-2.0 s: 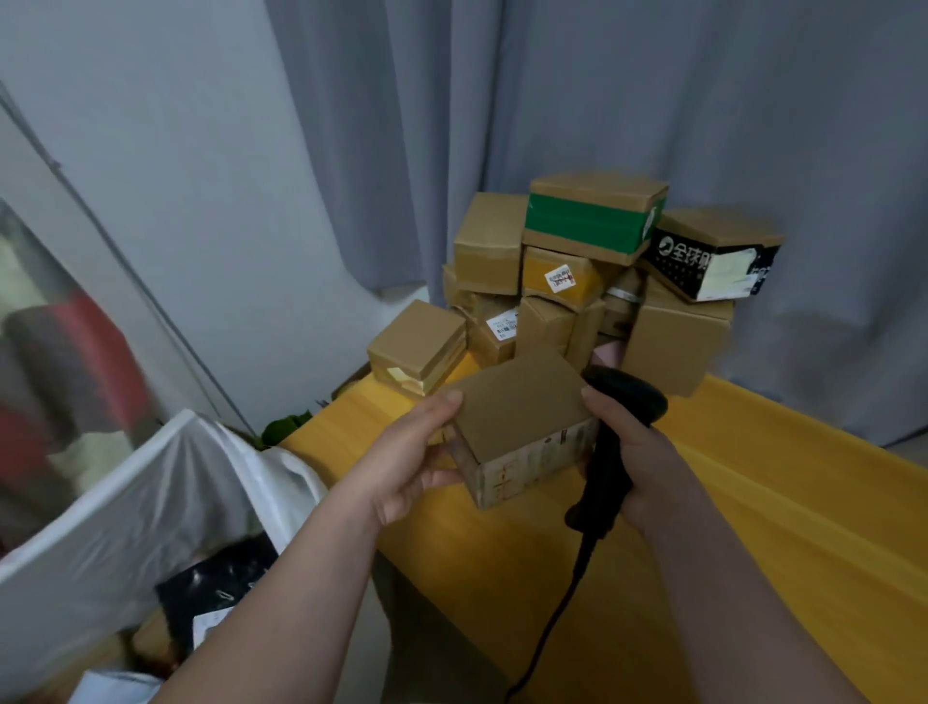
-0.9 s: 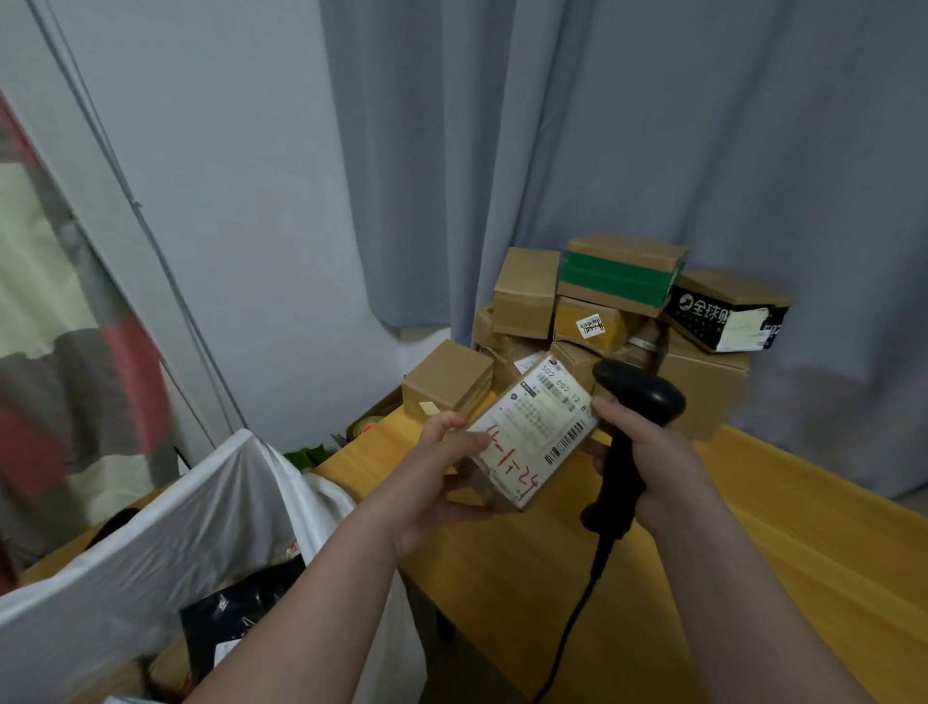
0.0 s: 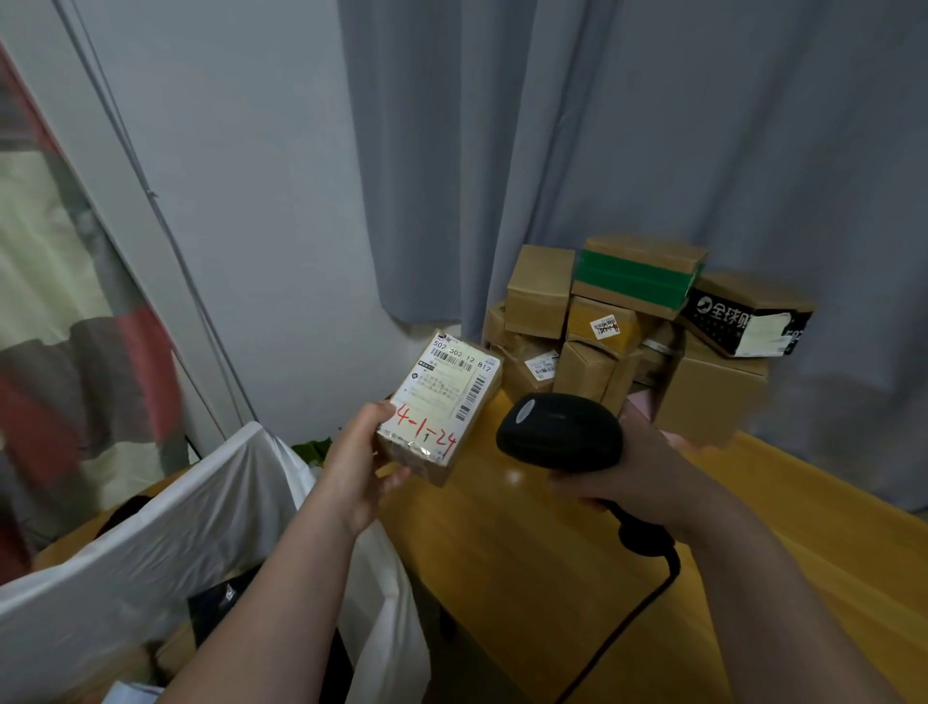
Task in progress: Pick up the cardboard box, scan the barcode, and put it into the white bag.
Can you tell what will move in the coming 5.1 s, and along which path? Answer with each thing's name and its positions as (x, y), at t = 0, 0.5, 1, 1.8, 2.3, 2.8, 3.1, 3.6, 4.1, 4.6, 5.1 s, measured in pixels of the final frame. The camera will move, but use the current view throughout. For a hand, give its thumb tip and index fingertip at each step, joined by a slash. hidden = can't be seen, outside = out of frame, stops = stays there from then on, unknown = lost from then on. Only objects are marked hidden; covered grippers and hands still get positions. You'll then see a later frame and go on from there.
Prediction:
black barcode scanner: (587, 453) (560, 457) (515, 463) (298, 608) (280, 635) (383, 547) (501, 490) (607, 432) (575, 417) (559, 427) (612, 478)
small cardboard box marked 4-1-24: (441, 405) (389, 429) (298, 467) outside outside outside stops
cardboard box marked 4-3-37: (458, 380) (458, 380) (458, 380) (458, 380) (458, 380) (458, 380) (458, 380) (458, 380) (460, 375) (458, 387) (499, 437)
left hand: (393, 406)/(411, 417) (357, 426)/(374, 421) (301, 454)/(317, 450) (110, 697)/outside outside (276, 563)/(280, 549) (399, 476)/(401, 463) (481, 417)/(460, 402) (477, 402)/(442, 359) (471, 408)/(434, 372) (465, 435)/(497, 455)
right hand: (550, 490)/(546, 453) (528, 493)/(528, 467) (486, 497)/(484, 475) (287, 660)/(289, 642) (263, 691)/(270, 664) (364, 585)/(375, 578) (469, 510)/(483, 512) (570, 435)/(578, 440) (544, 420)/(554, 422) (530, 423)/(534, 423) (581, 453)/(581, 458)

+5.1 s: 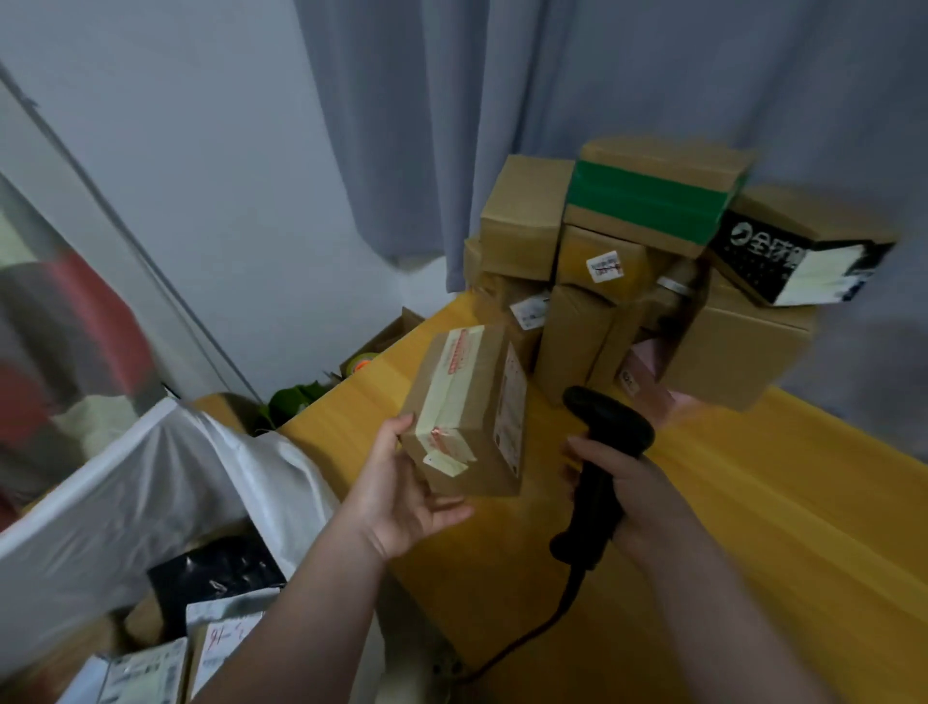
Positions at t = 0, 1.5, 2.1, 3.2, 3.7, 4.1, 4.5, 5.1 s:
black barcode scanner: (597, 472) outside outside outside outside outside outside outside
cardboard box marked 4-3-37: (467, 409) (617, 545) (632, 546) (499, 436) (474, 440) (430, 439) (352, 492) (286, 529)
left hand: (416, 416)/(461, 435) (619, 697)/(613, 626) (610, 601)/(534, 490) (506, 580)/(419, 506) (480, 582)/(394, 513) (421, 570)/(351, 513) (258, 626)/(228, 520) (122, 628)/(133, 575)
right hand: (560, 443)/(563, 442) (916, 688)/(798, 547) outside/(751, 637) outside outside outside outside outside

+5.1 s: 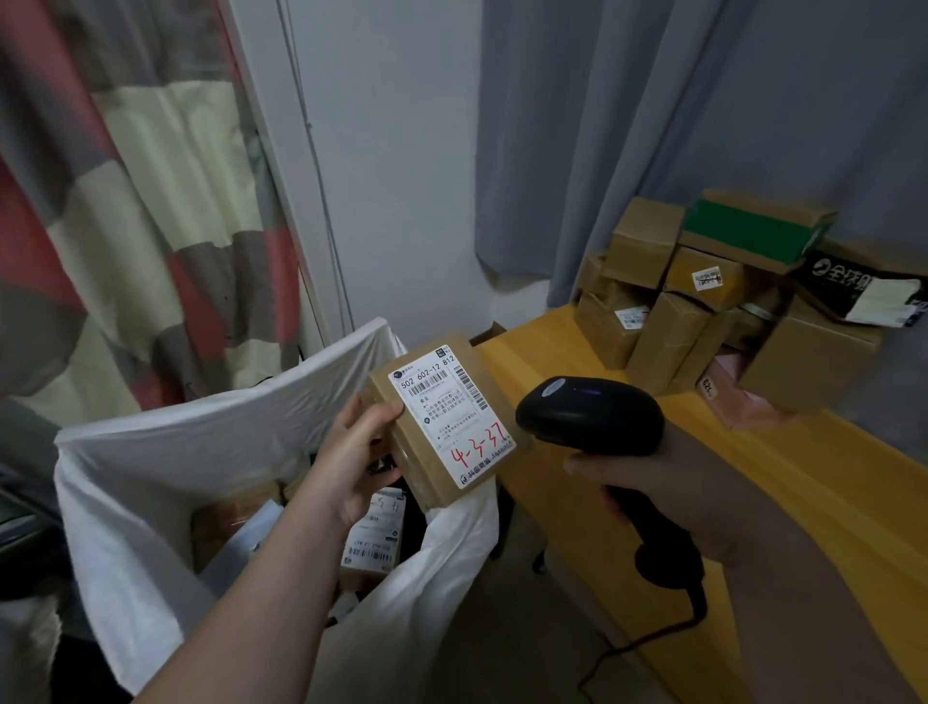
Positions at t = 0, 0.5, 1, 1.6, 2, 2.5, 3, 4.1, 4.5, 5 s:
black barcode scanner: (621, 453) (470, 494) (396, 502) (384, 493) (502, 455) (766, 361) (847, 261) (770, 333) (687, 350) (689, 356)
cardboard box marked 4-3-37: (444, 421) (287, 486) (257, 493) (256, 515) (251, 499) stops
cardboard box with green tape: (754, 231) (754, 231) (754, 231) (754, 231) (754, 231) (754, 231) (728, 238) (631, 300) (591, 326) (545, 331)
left hand: (400, 407)/(394, 390) (245, 460)/(225, 472) (206, 492)/(198, 512) (251, 498)/(242, 497) (376, 405)/(374, 403) (649, 297)/(647, 292) (743, 191)/(679, 182) (625, 308)/(614, 243) (580, 361)/(562, 265) (492, 313)/(531, 333)
right hand: (560, 462)/(557, 423) (428, 512)/(435, 500) (352, 512)/(360, 508) (341, 501)/(350, 501) (459, 449)/(470, 457) (719, 334)/(723, 340) (828, 229)/(827, 231) (761, 290)/(743, 299) (672, 305)/(661, 305) (674, 309)/(667, 314)

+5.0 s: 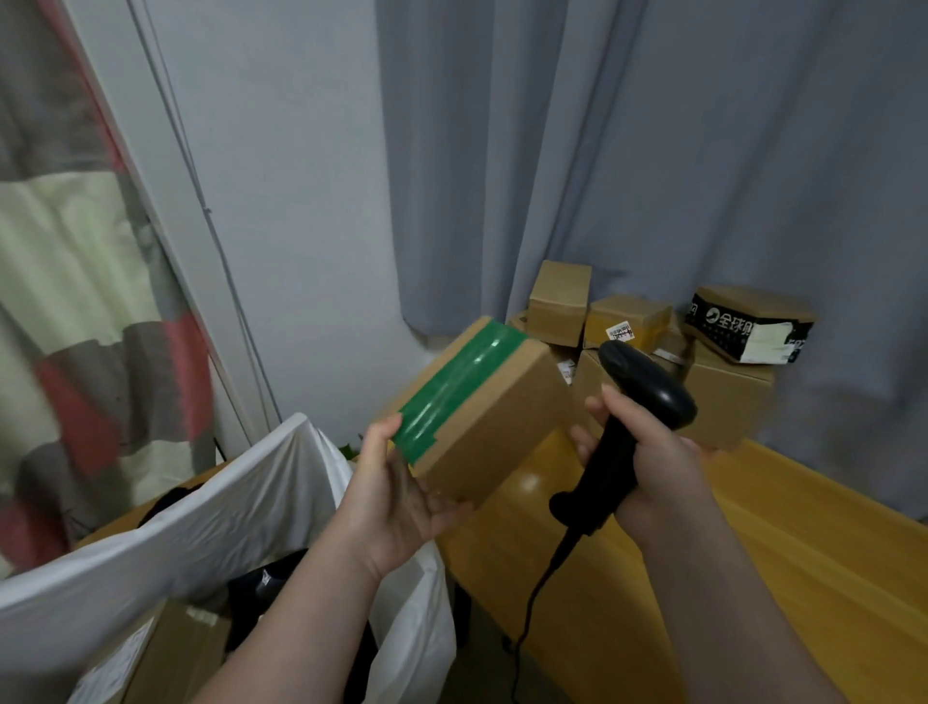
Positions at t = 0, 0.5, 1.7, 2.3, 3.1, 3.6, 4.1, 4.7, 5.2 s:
black barcode scanner: (616, 438) (613, 442) (609, 454) (615, 434) (582, 444) (572, 444) (543, 445) (448, 510) (572, 457)
cardboard box with green tape: (476, 409) (485, 437) (500, 436) (457, 415) (420, 401) (399, 393) (379, 401) (306, 579) (246, 587)
left hand: (414, 415)/(459, 425) (430, 432)/(498, 475) (431, 414)/(440, 393) (404, 436)/(389, 395) (421, 461)/(408, 439) (420, 466)/(383, 445) (390, 470)/(371, 450) (261, 561)/(241, 561) (432, 429)/(428, 417)
right hand: (594, 393)/(589, 395) (586, 400)/(577, 399) (573, 416)/(566, 411) (563, 429)/(566, 407) (547, 396)/(540, 418) (536, 388)/(523, 418) (505, 398)/(499, 424) (401, 473)/(408, 496) (530, 425)/(536, 445)

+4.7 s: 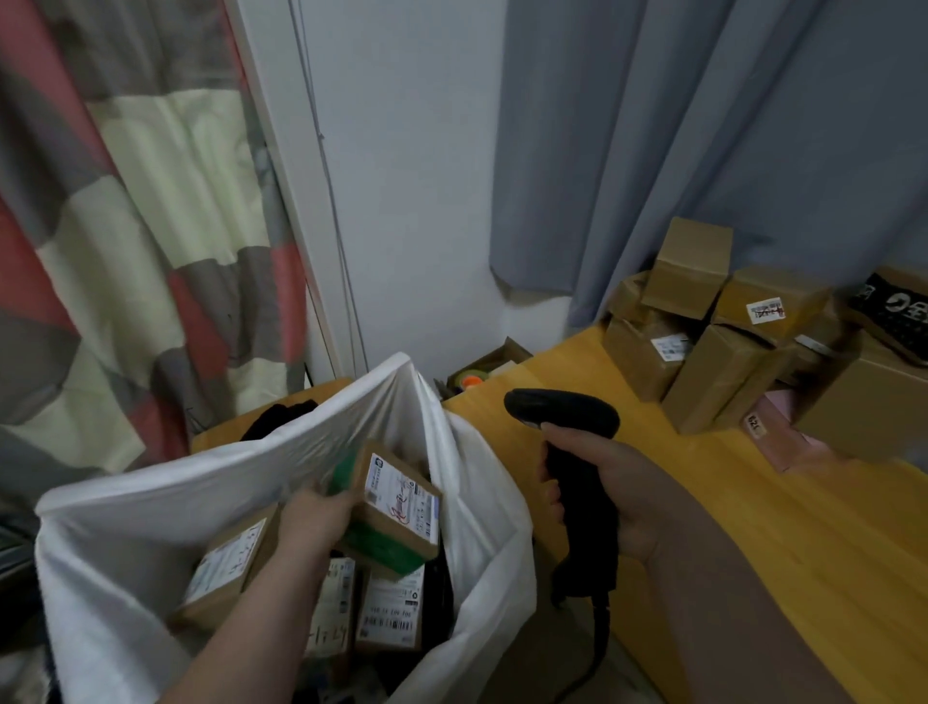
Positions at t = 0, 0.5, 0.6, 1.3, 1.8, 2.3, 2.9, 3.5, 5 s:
black barcode scanner: (580, 482) (723, 447) (776, 436) outside outside outside (918, 390) outside (545, 478)
cardboard box with green tape: (386, 507) (333, 503) stops
cardboard box with yellow tape: (770, 303) (770, 303) (770, 303) (813, 293) (803, 295) (816, 291) (831, 329) (816, 339) (385, 512)
left hand: (366, 489)/(345, 485) (546, 390)/(540, 376) (609, 369)/(603, 354) (834, 301)/(777, 248) (817, 318)/(782, 283) (781, 292)/(778, 314) (764, 338)/(767, 333) (750, 347)/(737, 329) (360, 482)/(356, 478)
right hand: (531, 434)/(535, 459) (674, 404)/(676, 427) (728, 394)/(730, 413) (920, 334)/(909, 344) (909, 340)/(895, 350) (915, 334)/(888, 341) (873, 363)/(875, 350) (891, 397)/(887, 384) (505, 489)/(530, 502)

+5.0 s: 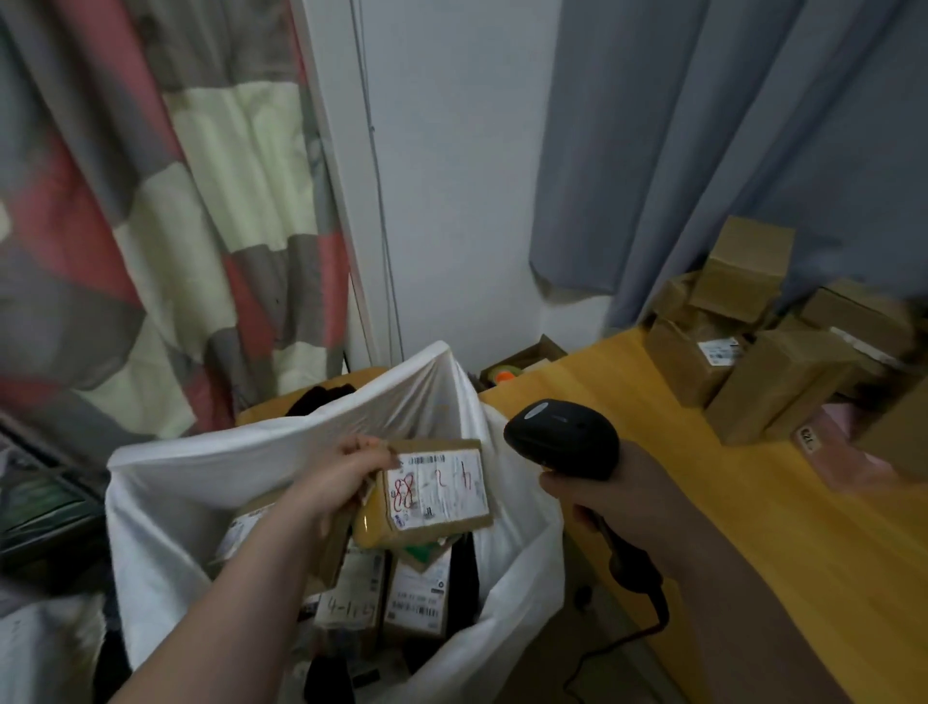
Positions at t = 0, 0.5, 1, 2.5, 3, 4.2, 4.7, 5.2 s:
black barcode scanner: (584, 472) (627, 479) outside outside outside (881, 366) (913, 357) outside
cardboard box with yellow tape: (423, 492) (484, 583) hidden hidden hidden hidden hidden hidden
cardboard box with black printed tape: outside outside outside (901, 362) (778, 369) (699, 309) (730, 319) (705, 297)
left hand: (397, 463)/(394, 459) (467, 468)/(459, 446) (789, 340)/(783, 326) (912, 391)/(891, 297) (791, 416)/(797, 294) (758, 311)/(720, 296) (692, 302)/(694, 274) (710, 314)/(703, 290)
right hand: (542, 479)/(568, 494) (584, 482)/(609, 499) (876, 394)/(886, 399) outside outside (809, 336)/(810, 315) (848, 322)/(854, 311) (884, 301)/(877, 280)

